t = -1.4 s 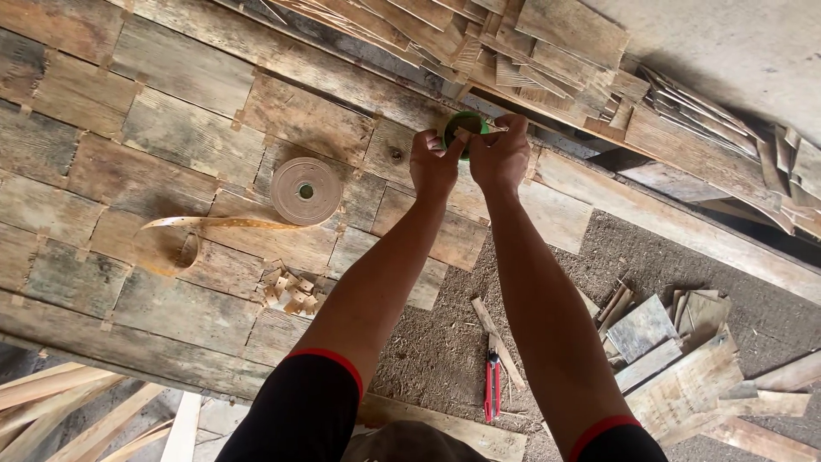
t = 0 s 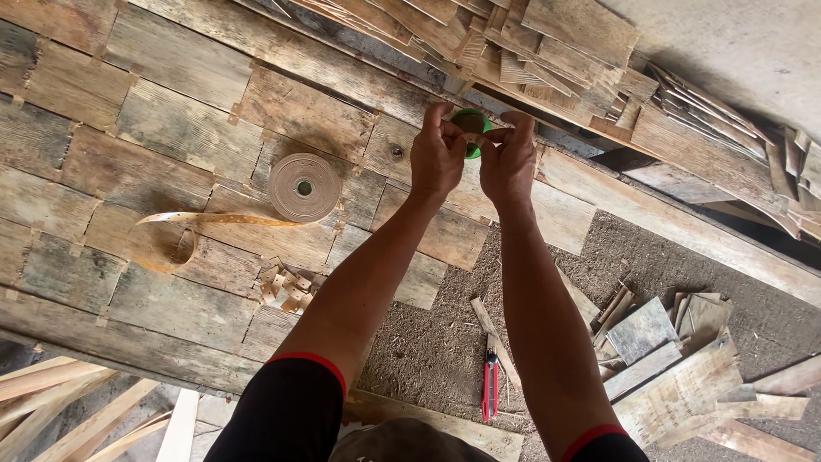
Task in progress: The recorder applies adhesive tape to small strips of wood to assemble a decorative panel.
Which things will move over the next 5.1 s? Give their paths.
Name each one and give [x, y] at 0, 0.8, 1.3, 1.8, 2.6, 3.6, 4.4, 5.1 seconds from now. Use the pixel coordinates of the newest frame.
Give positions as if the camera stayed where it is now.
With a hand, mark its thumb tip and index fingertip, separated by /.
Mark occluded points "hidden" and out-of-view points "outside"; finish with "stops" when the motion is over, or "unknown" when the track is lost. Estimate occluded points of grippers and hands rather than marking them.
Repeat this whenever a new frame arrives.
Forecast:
small piece of brown paper tape: [472, 137] [449, 163] [434, 179] [390, 248] [364, 241] stops
left hand: [465, 135]/[450, 105] [457, 124]/[448, 109] [427, 180]/[411, 170] [378, 258]/[362, 249] [373, 279]/[362, 263] [376, 285]/[362, 253] stops
right hand: [484, 138]/[505, 117] [468, 130]/[480, 129] [465, 174]/[466, 173] [395, 244]/[398, 244] [365, 234]/[375, 230] [366, 228]/[376, 225] [365, 229]/[376, 226] [359, 231]/[378, 225]

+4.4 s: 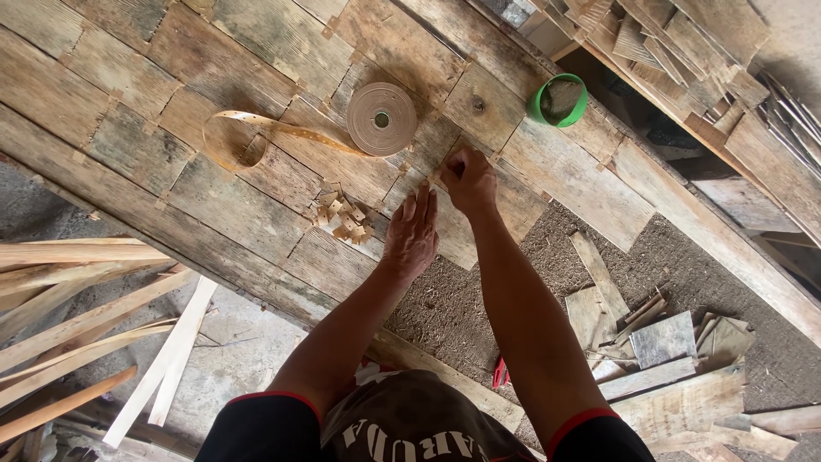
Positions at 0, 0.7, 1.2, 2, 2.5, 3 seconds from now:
small piece of brown paper tape: hidden hidden hidden [396, 240] [410, 247] [438, 262]
left hand: [432, 226]/[428, 189] [432, 225]/[427, 189] [401, 230]/[398, 199] [326, 299]/[322, 295] [352, 293]/[346, 285] [433, 255]/[434, 257]
right hand: [437, 170]/[449, 169] [432, 169]/[452, 168] [419, 197]/[453, 160] [403, 248]/[402, 237] [401, 253]/[405, 245] [444, 256]/[435, 256]

